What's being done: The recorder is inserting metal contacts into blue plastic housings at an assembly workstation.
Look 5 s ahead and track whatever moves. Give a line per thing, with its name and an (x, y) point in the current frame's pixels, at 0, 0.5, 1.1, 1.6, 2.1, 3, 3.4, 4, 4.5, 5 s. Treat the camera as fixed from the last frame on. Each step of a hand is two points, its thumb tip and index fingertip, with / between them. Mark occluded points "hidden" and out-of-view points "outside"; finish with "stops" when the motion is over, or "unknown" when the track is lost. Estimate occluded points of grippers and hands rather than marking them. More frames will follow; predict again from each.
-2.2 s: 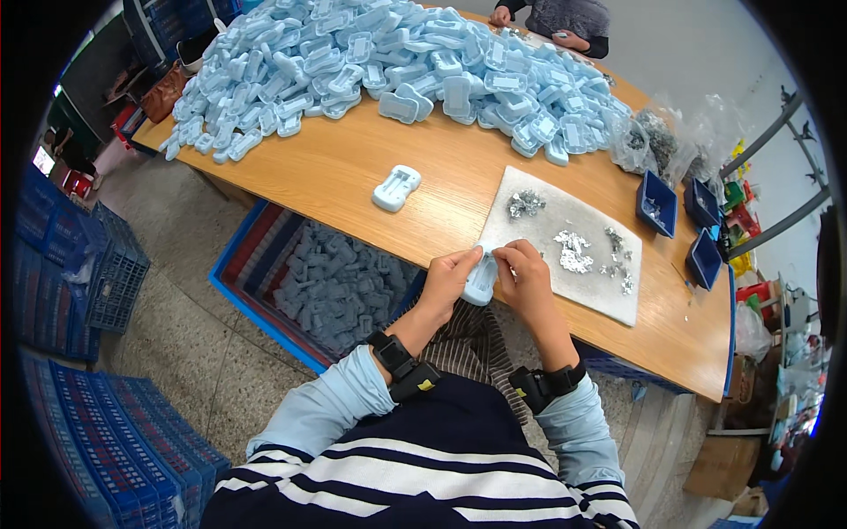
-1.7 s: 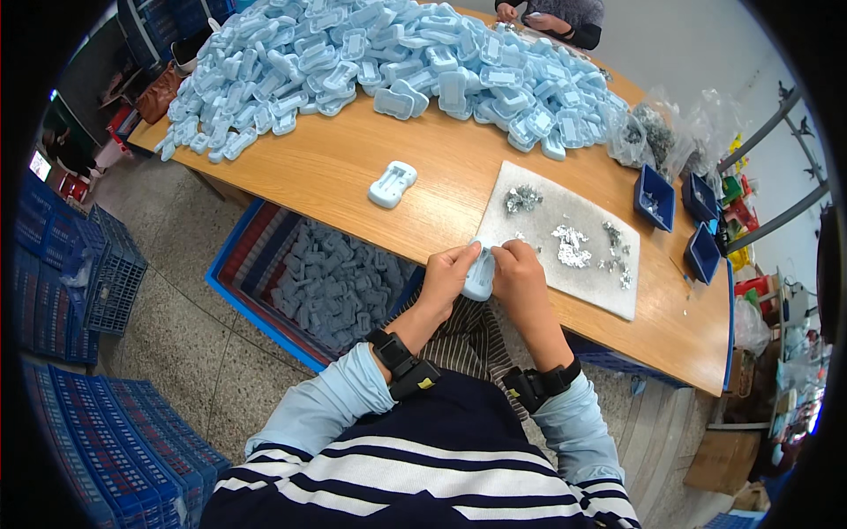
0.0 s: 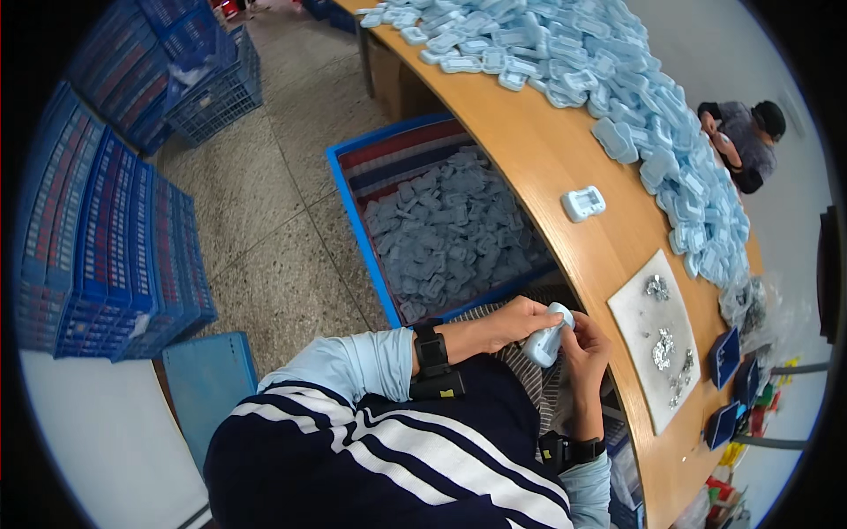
light blue plastic housing: (547, 336) (515, 314) hidden hidden hidden hidden hidden hidden hidden hidden
blue crate with striped lining: (439, 222) (439, 222) (439, 218) (440, 223) (444, 221) (440, 214) (441, 220) (422, 235) (437, 223) (439, 215)
left hand: (560, 314)/(562, 329) (518, 286)/(528, 294) (388, 249)/(379, 251) (402, 281)/(388, 277) (381, 270)/(369, 270) (372, 241)/(361, 243) (368, 241)/(354, 247) (380, 302)/(352, 296) (386, 295)/(364, 287) (390, 278)/(367, 261)
right hand: (568, 325)/(569, 315) (529, 304)/(533, 287) (563, 291)/(564, 282) (577, 233)/(610, 202) (572, 210)/(598, 187) (590, 216)/(605, 192) (582, 217)/(602, 193) (529, 256)/(522, 213) (545, 248)/(536, 206) (513, 254)/(489, 227)

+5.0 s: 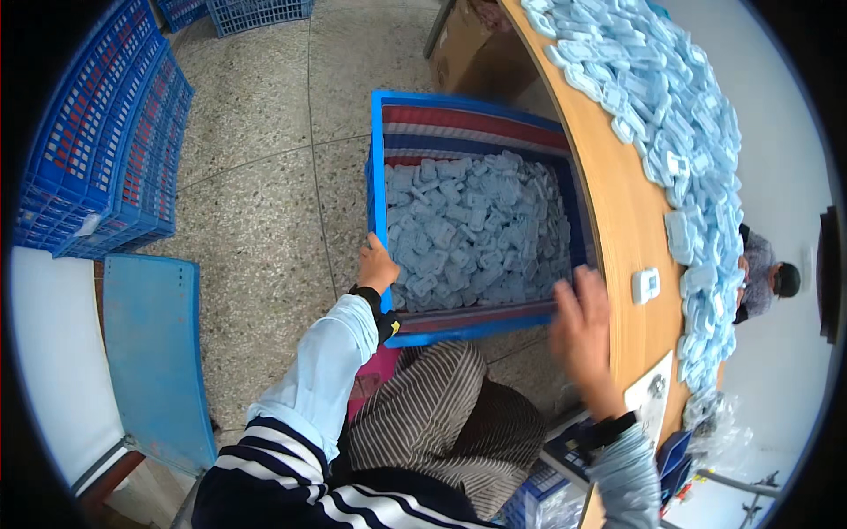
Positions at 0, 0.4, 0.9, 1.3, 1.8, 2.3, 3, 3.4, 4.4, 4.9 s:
blue crate with striped lining: (474, 218) (478, 187) (442, 169) (457, 165) (461, 169) (454, 167) (484, 172) (489, 207) (505, 227) (479, 233)
left hand: (391, 264)/(371, 234) (383, 227)/(365, 206) (385, 230)/(365, 215) (381, 229)/(364, 210) (381, 225)/(364, 207) (379, 229)/(361, 212) (376, 229)/(363, 209) (376, 225)/(360, 206) (421, 264)/(414, 265) (373, 292)/(363, 280)
right hand: (566, 316)/(561, 281) (478, 237)/(499, 222) (535, 210)/(543, 208) (438, 206)/(454, 197) (507, 252)/(520, 250) (468, 217)/(478, 208) (434, 293)/(450, 273) (498, 278)/(507, 252) (593, 266)/(600, 222) (591, 262)/(598, 219)

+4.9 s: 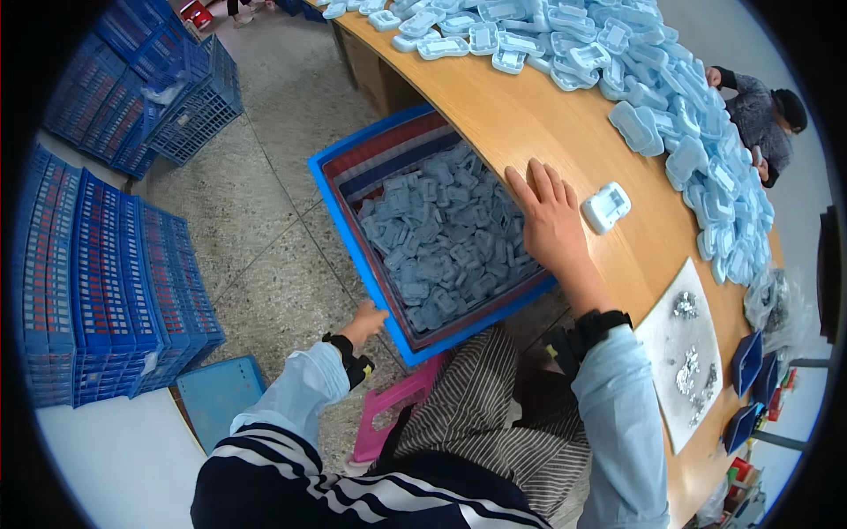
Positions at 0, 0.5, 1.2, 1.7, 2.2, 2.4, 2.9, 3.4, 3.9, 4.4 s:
blue crate with striped lining: (430, 235) (446, 250) stops
left hand: (388, 319)/(380, 312) (385, 445)/(389, 416) (364, 449)/(354, 431) (412, 406)/(406, 397) (433, 412)/(436, 400) (426, 404)/(425, 389) (490, 278)/(480, 269) (491, 203)/(484, 207) (612, 229)/(590, 174) (612, 212)/(603, 179)
right hand: (536, 212)/(514, 169) (517, 354)/(517, 328) (473, 444)/(462, 444) (517, 428)/(512, 422) (542, 370)/(539, 362) (556, 384)/(552, 375) (568, 431)/(573, 414) (620, 458)/(626, 451) (654, 423)/(685, 411) (656, 421)/(676, 412)

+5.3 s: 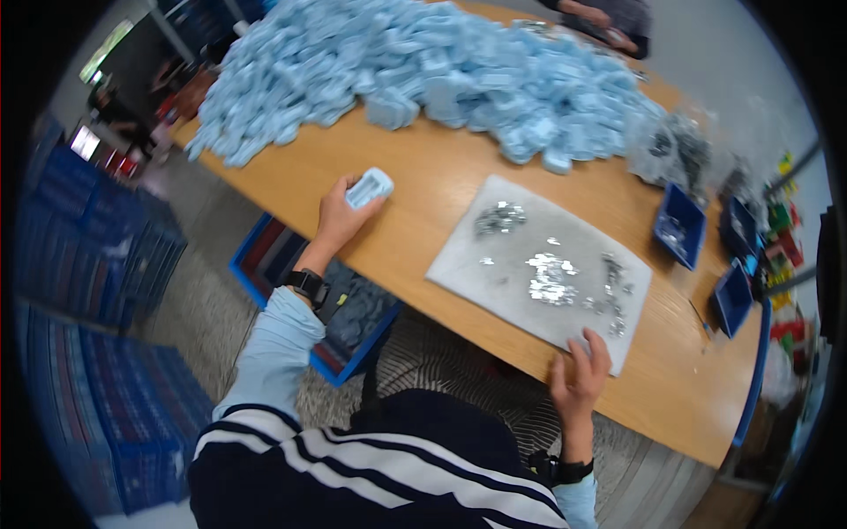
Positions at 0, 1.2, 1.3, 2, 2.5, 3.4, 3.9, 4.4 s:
light blue plastic housing: (368, 189) (418, 246) (418, 248) (444, 266) (437, 270) (466, 293) stops
small metal contact: hidden hidden hidden hidden hidden (505, 282) (478, 269) hidden
left hand: (375, 203)/(355, 184) (435, 239)/(429, 225) (436, 240)/(430, 226) (454, 247)/(457, 244) (426, 237)/(445, 246) (462, 261)/(479, 264) stops
right hand: (558, 362)/(571, 345) (567, 331)/(576, 311) (563, 329)/(572, 309) (557, 327)/(562, 313) (579, 303)/(583, 297) (515, 292)/(521, 291) (483, 277)/(489, 276) (482, 295)/(483, 277)

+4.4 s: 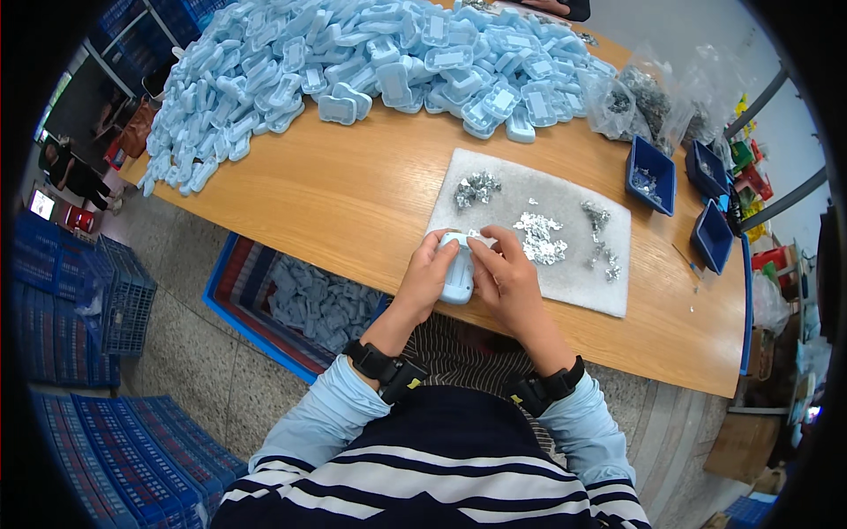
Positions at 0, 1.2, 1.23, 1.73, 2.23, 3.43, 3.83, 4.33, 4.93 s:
light blue plastic housing: (457, 267) (454, 321) (454, 322) (454, 329) (449, 288) (475, 271) (469, 277) stops
left hand: (454, 239)/(461, 235) (443, 287)/(455, 290) (444, 290)/(454, 292) (437, 281)/(478, 307) (408, 259)/(452, 254) (464, 271)/(479, 243) (455, 249)/(476, 248) (456, 250)/(483, 256) (455, 253)/(476, 257)
right hand: (474, 269)/(472, 251) (467, 307)/(461, 280) (467, 309)/(461, 282) (486, 296)/(480, 266) (521, 256)/(524, 253) (522, 262)/(528, 264) (521, 271)/(514, 265) (507, 264)/(508, 256) (491, 266)/(493, 261)

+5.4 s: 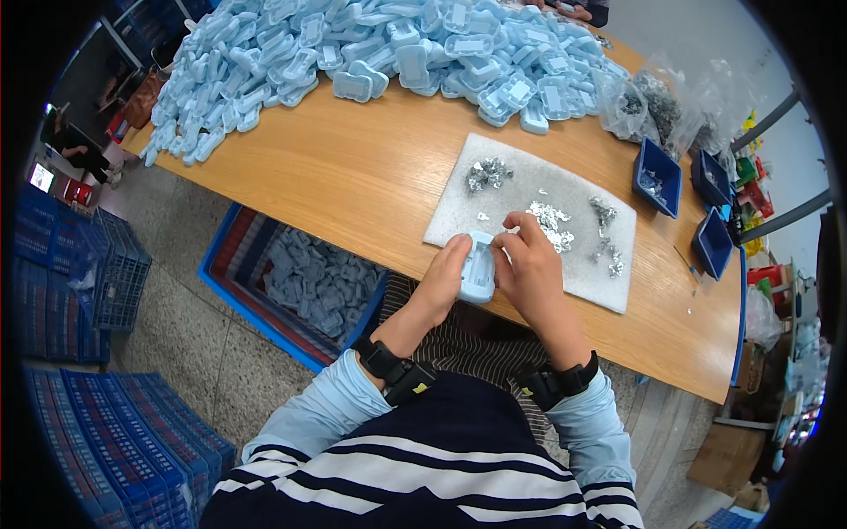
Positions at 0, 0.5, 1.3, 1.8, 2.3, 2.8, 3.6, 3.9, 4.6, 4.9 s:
light blue plastic housing: (476, 267) (481, 266) (454, 273) (466, 264) (462, 257) (459, 263) (473, 269) (468, 308) (453, 349) (444, 348)
small metal contact: hidden hidden hidden hidden (476, 225) (460, 235) hidden hidden hidden hidden
left hand: (463, 235)/(482, 239) (465, 237)/(485, 240) (451, 238)/(467, 257) (459, 231)/(477, 251) (444, 227)/(470, 239) (446, 233)/(470, 240) (465, 235)/(483, 251) (457, 274)/(480, 285) (448, 318)/(471, 323) (438, 320)/(461, 322)
right hand: (499, 250)/(501, 244) (503, 263)/(504, 246) (483, 249)/(481, 234) (502, 214)/(499, 209) (487, 225)/(486, 222) (467, 237)/(470, 233) (482, 250)/(481, 245) (473, 291)/(471, 287) (461, 341)/(450, 329) (453, 359)/(443, 329)

